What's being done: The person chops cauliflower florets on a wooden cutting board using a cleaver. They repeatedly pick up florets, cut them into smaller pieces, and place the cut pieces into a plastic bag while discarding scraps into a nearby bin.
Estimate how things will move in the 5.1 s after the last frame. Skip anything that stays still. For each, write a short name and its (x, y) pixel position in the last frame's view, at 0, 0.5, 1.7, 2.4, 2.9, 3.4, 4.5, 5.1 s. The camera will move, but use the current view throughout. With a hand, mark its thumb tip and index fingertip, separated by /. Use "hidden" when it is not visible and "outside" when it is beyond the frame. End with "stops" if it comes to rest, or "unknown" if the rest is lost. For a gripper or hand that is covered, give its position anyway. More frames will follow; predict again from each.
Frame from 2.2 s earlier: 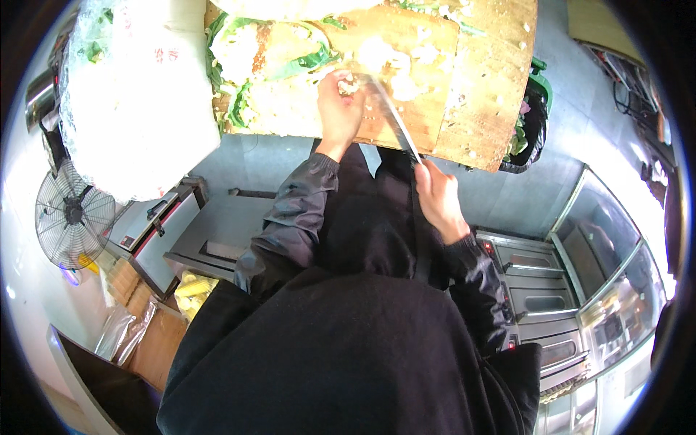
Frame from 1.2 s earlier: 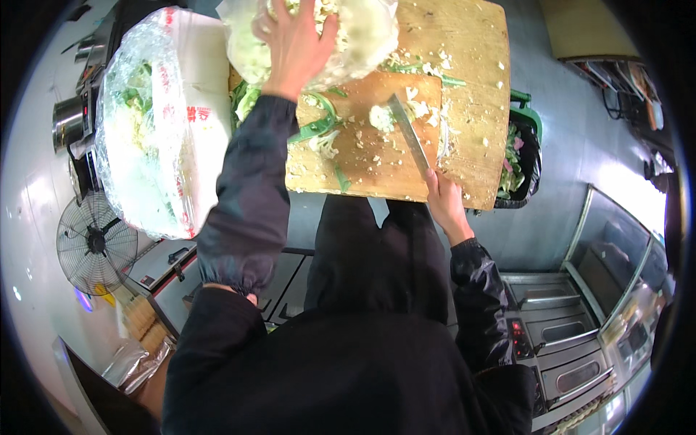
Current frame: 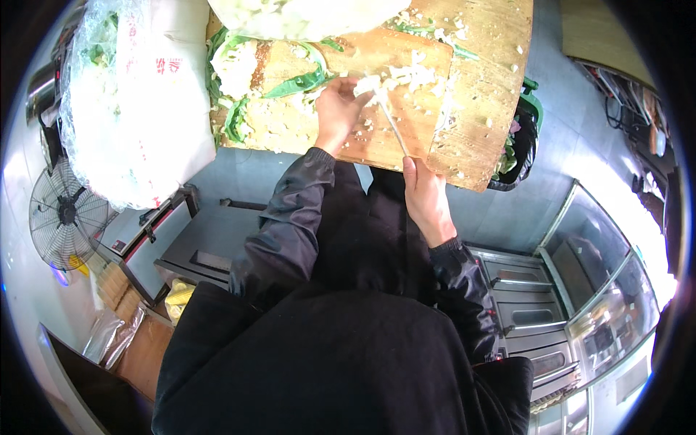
steel cleaver with wooden handle: (393, 124) (435, 122) (371, 121) (394, 110) (369, 104) (366, 110) hidden (339, 122)
large cauliflower chunk: (235, 67) (235, 67) (235, 67) (235, 67) (253, 62) (266, 59) (266, 73) (250, 75)
small cauliflower floret: (306, 103) hidden (311, 102) (299, 85) hidden hidden hidden hidden
long green cauliflower leaf: (296, 85) (296, 85) (296, 85) (296, 85) (336, 69) (374, 63) stops
left hand: (367, 94)/(354, 84) (397, 97)/(391, 75) (319, 107)/(298, 89) (320, 91)/(296, 68) (260, 15)/outside (272, 83)/(245, 66) (270, 83)/(267, 64) (287, 89)/(278, 65)
right hand: (404, 156)/(410, 168) (444, 168)/(431, 186) (396, 156)/(397, 159) (408, 144)/(409, 151) (388, 135)/(388, 152) (379, 159)/(387, 149) (291, 82)/(297, 67) (320, 101)/(321, 79)

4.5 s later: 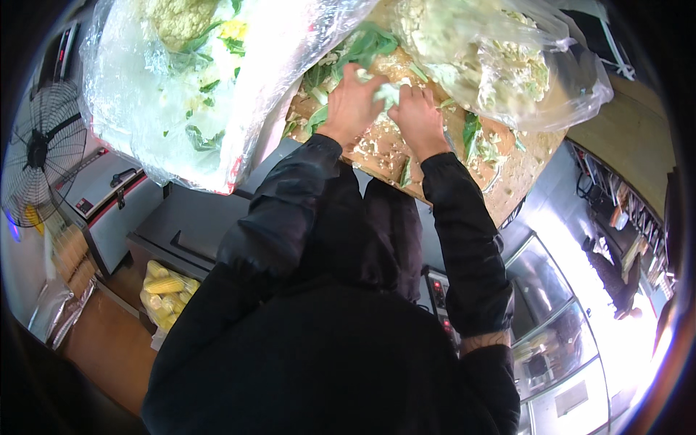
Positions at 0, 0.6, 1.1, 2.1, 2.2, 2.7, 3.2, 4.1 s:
steel cleaver with wooden handle: hidden (433, 167) (444, 153) (453, 154) (445, 164) (422, 169) (435, 178) (430, 180)
cauliflower floret cluster: hidden (426, 122) (383, 128) (413, 130) (411, 133) (360, 147) (412, 144) (406, 143)
left hand: (380, 101)/(386, 82) (412, 124)/(413, 97) (385, 140)/(369, 119) (406, 134)/(403, 120) (401, 133)/(398, 121) (360, 148)/(345, 135) (415, 147)/(400, 135) (409, 148)/(395, 137)
right hand: (393, 108)/(404, 97) (426, 144)/(431, 124) (447, 201)/(455, 179) (455, 193)/(448, 196) (451, 203)/(446, 203) (438, 204)/(434, 198) (446, 217)/(442, 212) (436, 222)/(431, 219)

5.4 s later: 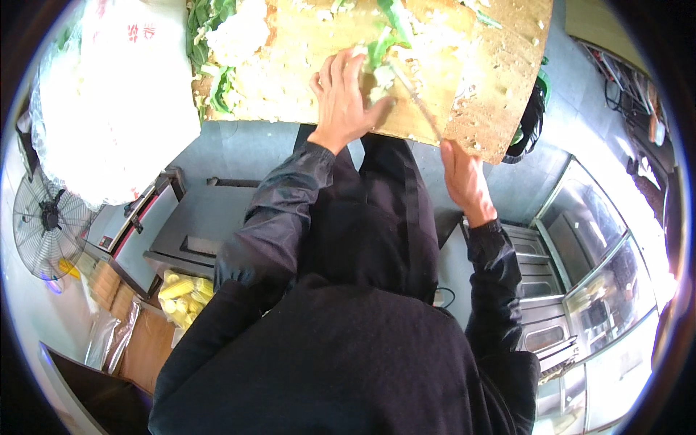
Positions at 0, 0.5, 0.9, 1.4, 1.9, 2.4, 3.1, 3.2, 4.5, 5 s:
steel cleaver with wooden handle: (415, 99) (383, 95) (383, 81) (360, 79) (417, 56) (377, 76) (374, 91) (373, 93) (369, 107) (360, 98)
large cauliflower chunk: (239, 35) (239, 35) (239, 35) (239, 35) (256, 29) (307, 25) (333, 32) (336, 34) (333, 57) (324, 57)
left hand: (387, 99)/(363, 57) (367, 79)/(353, 58) (357, 49)/(330, 16) unknown
right hand: (443, 146)/(441, 145) (402, 129)/(396, 164) (412, 132)/(395, 179) (393, 120)/(387, 131) (438, 94)/(427, 122) (404, 124)/(397, 135) (399, 143)/(392, 160) (400, 147)/(392, 159) (392, 155)/(392, 153) (382, 147)/(381, 145)

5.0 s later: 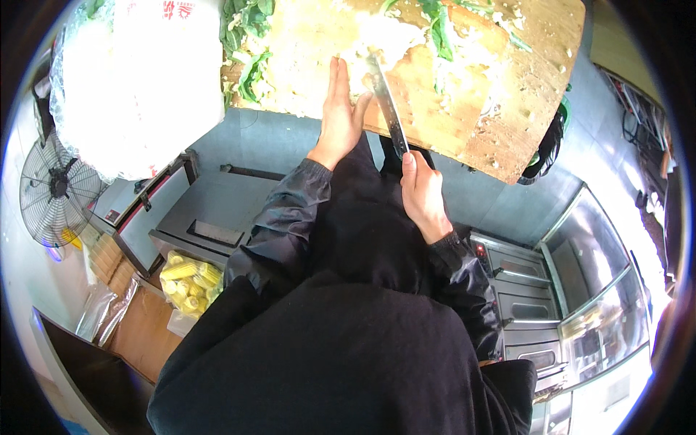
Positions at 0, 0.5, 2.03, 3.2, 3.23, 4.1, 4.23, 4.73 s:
steel cleaver with wooden handle: (388, 104) (390, 93) (390, 107) (421, 105) (416, 102) (388, 66) (379, 77) (365, 94)
large cauliflower chunk: (357, 60) (335, 80) hidden hidden hidden hidden hidden hidden
cauliflower floret with stem: hidden hidden hidden (357, 42) (348, 48) (332, 54) (318, 60) (323, 69)
left hand: (368, 94)/(340, 60) (327, 80)/(330, 62) (324, 22)/(317, 8) (357, 47)/(350, 27) (347, 49)/(336, 31) (334, 61)/(323, 43) (339, 69)/(321, 50) (345, 76)/(323, 57)
right hand: (404, 155)/(403, 153) (410, 141)/(408, 144) (414, 155)/(413, 155) (433, 158)/(424, 173) (429, 156)/(421, 170) (404, 112)/(403, 122) (404, 127)/(404, 130) (393, 135)/(397, 130)

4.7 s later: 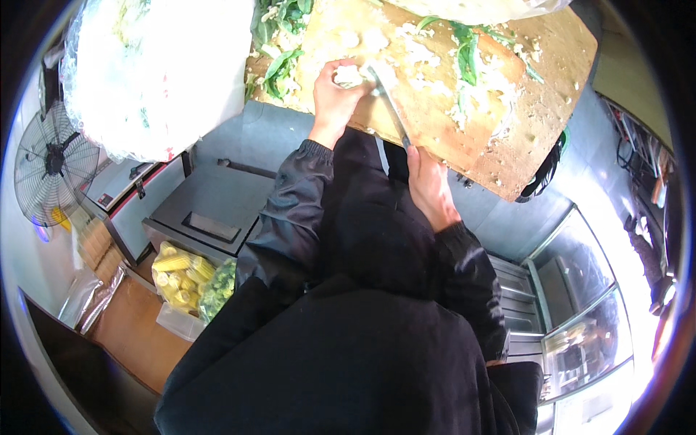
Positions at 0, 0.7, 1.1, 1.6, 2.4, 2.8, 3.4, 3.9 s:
steel cleaver with wooden handle: (389, 105) (385, 83) (427, 95) (448, 73) (506, 76) (527, 74) (533, 164) (539, 180)
cauliflower floret with stem: (349, 75) (372, 74) hidden hidden hidden hidden hidden hidden
left hand: (370, 85)/(350, 64) (395, 73)/(381, 64) outside outside (283, 130)/(286, 122) (302, 116)/(305, 107) (303, 118)/(308, 113) (120, 54)/(118, 48)
right hand: (413, 148)/(415, 143) (402, 120)/(390, 146) (442, 148)/(428, 166) (453, 113)/(431, 127) (518, 121)/(497, 115) (531, 106)/(502, 104) (525, 194)/(506, 198) (527, 208)/(516, 210)

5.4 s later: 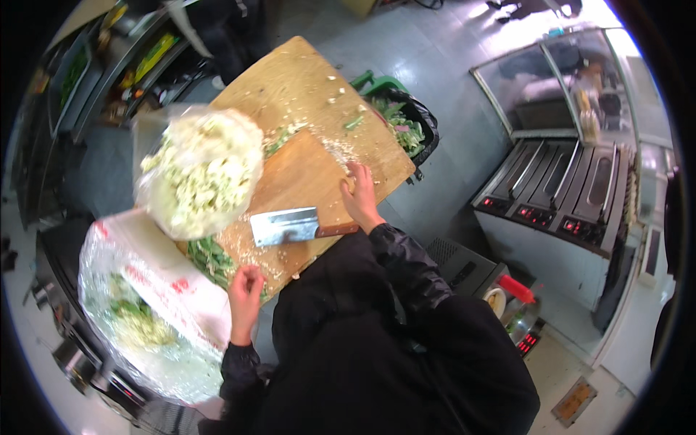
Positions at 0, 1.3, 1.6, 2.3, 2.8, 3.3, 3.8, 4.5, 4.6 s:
steel cleaver with wooden handle: (286, 226) (286, 226) (286, 226) (286, 226) (283, 224) (263, 242) (258, 250) (295, 208) (294, 208)
green trash bin with black liner: (402, 122) (392, 125) (397, 119) (389, 116) (397, 137) stops
leafy cauliflower head: hidden hidden hidden hidden (134, 271) (134, 252) (133, 273) (174, 286) (173, 300)
left hand: (260, 276)/(258, 269) (325, 102)/(319, 100) (352, 105)/(348, 102) (367, 185)/(367, 177) (153, 298)/(143, 299) (142, 253)/(130, 249) (148, 265)/(121, 268) (177, 284)/(162, 283) (173, 303)/(161, 299)
right hand: (344, 179)/(350, 161) (417, 115)/(421, 111) (424, 119)/(425, 116) (420, 123)/(417, 117) (319, 231)/(316, 227) (291, 249)/(286, 243) (279, 259)/(273, 252) (342, 216)/(320, 198) (343, 213)/(322, 196)

